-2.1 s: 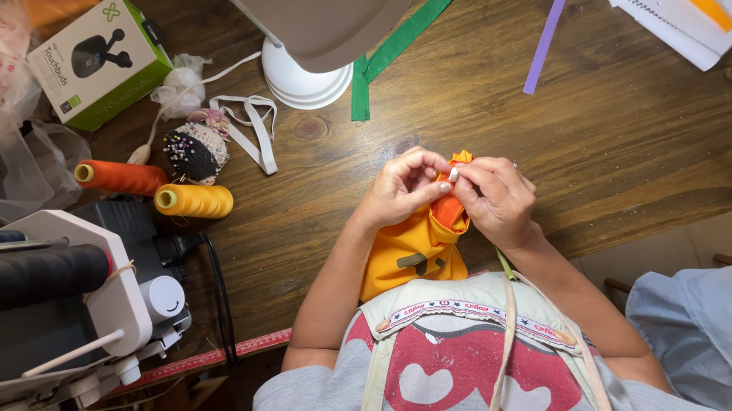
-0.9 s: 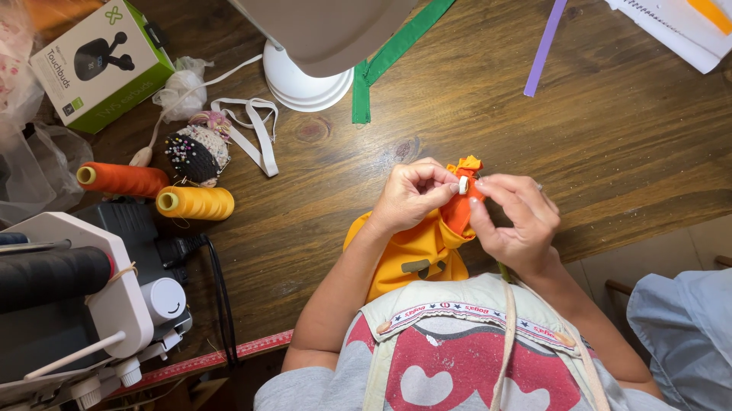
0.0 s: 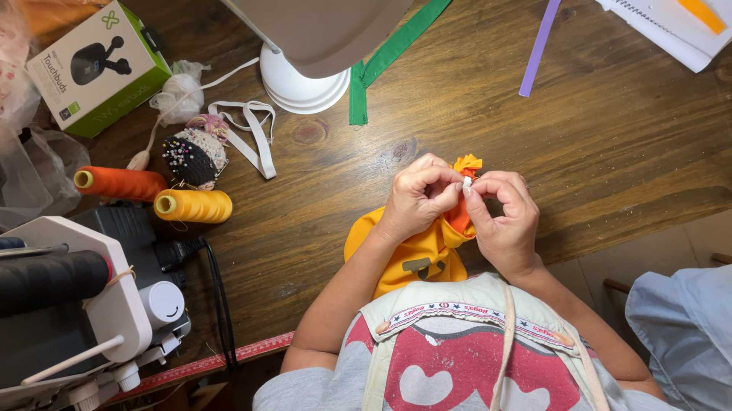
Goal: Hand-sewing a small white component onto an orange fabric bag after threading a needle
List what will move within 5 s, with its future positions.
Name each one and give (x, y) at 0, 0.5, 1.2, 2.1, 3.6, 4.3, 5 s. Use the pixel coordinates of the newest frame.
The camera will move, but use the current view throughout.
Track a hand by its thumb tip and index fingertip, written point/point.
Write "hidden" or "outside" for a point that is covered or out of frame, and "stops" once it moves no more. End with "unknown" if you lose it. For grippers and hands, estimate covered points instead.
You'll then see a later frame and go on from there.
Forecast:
orange fabric bag: (423, 241) (423, 241) (426, 241) (430, 242) (427, 243) (431, 245) (438, 248)
small white elastic piece: (467, 182) (468, 180) (468, 181) (467, 184) (462, 188) (473, 198) (481, 203)
sewing needle with yellow thread: hidden hidden (487, 192) (478, 187) (469, 190) (493, 186) (594, 202)
left hand: (460, 183)/(463, 180) (461, 191)/(464, 185) (468, 187)/(470, 184) (465, 186)/(468, 187) (464, 189)/(462, 191) (471, 200)/(468, 202) (479, 208)/(478, 210)
right hand: (469, 186)/(473, 192) (467, 185)/(473, 183) (488, 190)/(494, 179) (483, 182)/(482, 182) (469, 190)/(473, 185) (506, 184)/(506, 185) unknown

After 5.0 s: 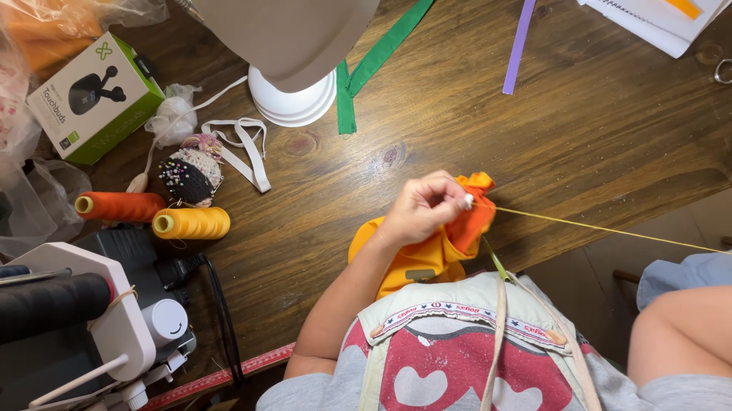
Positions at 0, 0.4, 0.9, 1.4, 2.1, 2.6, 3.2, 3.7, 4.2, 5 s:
small white elastic piece: (469, 201) (469, 204) (462, 205) (464, 207) (462, 210) (465, 213) (465, 211) (471, 211) (479, 218) (469, 219)
sewing needle with yellow thread: (574, 191) (621, 195) (474, 210) (473, 209) (469, 211) (470, 214) hidden hidden (616, 246) (479, 218)
left hand: (467, 206)/(466, 208) (467, 207)/(466, 209) (462, 205)/(460, 209) (461, 203)/(460, 211) (461, 207)/(459, 214) (466, 209)/(465, 214) (470, 212)/(466, 217) (470, 212)/(469, 216) (475, 218)/(473, 222) (464, 217)/(463, 225)

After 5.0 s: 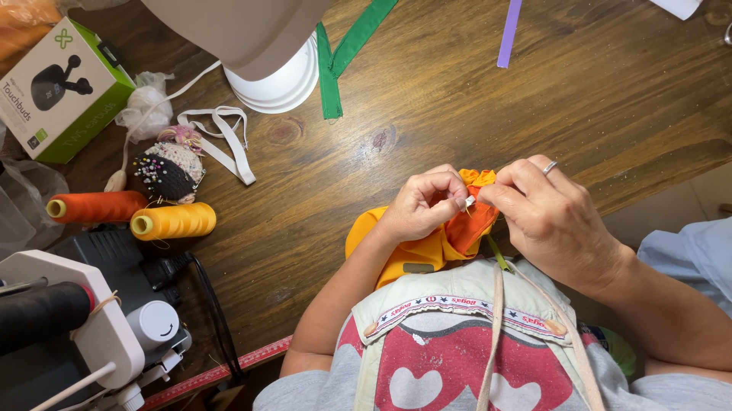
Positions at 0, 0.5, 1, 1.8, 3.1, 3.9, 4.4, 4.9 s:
small white elastic piece: (469, 201) (464, 197) (465, 195) (467, 196) (469, 206) (471, 207) (477, 207) (483, 211)
sewing needle with yellow thread: (479, 200) (478, 200) (475, 201) (475, 203) (476, 208) hidden hidden (634, 178)
left hand: (463, 198)/(462, 208) (459, 192)/(461, 201) (463, 191)/(463, 199) (467, 192)/(466, 200) (469, 201)/(465, 209) (475, 209)/(470, 213) (473, 206)/(469, 212) (477, 210)/(474, 216)
right hand: (507, 187)/(487, 196) (492, 194)/(496, 198) (482, 201)/(486, 205) (481, 205)/(484, 206) (480, 205)/(482, 209) (477, 197)/(475, 201) unknown

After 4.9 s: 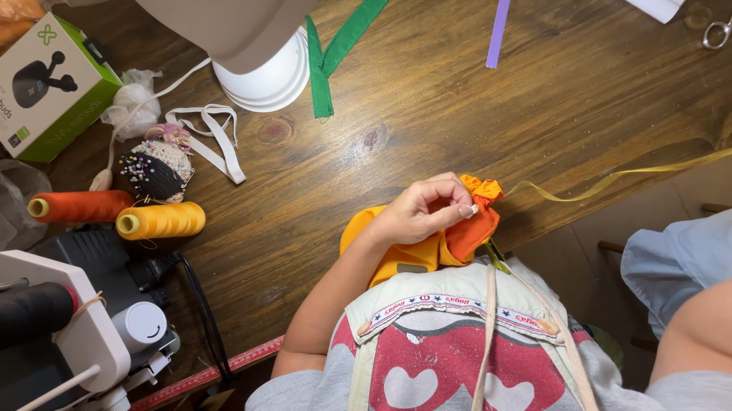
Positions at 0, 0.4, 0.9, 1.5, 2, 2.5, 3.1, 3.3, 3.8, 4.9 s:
sewing needle with yellow thread: (618, 175) (484, 206) (473, 206) (478, 207) (483, 207) (476, 212) (467, 203) (467, 203) (469, 191) hidden
left hand: (468, 208)/(465, 214) (466, 215)/(460, 217) (464, 215)/(460, 219) (460, 213)/(457, 216) (477, 219)/(470, 198) stops
right hand: (658, 139)/(652, 156) (508, 196)/(490, 200) (502, 198)/(479, 205) (479, 211)/(479, 220) (489, 205)/(490, 203) (473, 218)/(477, 217) (465, 209)/(473, 168) (477, 201)/(473, 171) (469, 187)/(469, 187) unknown

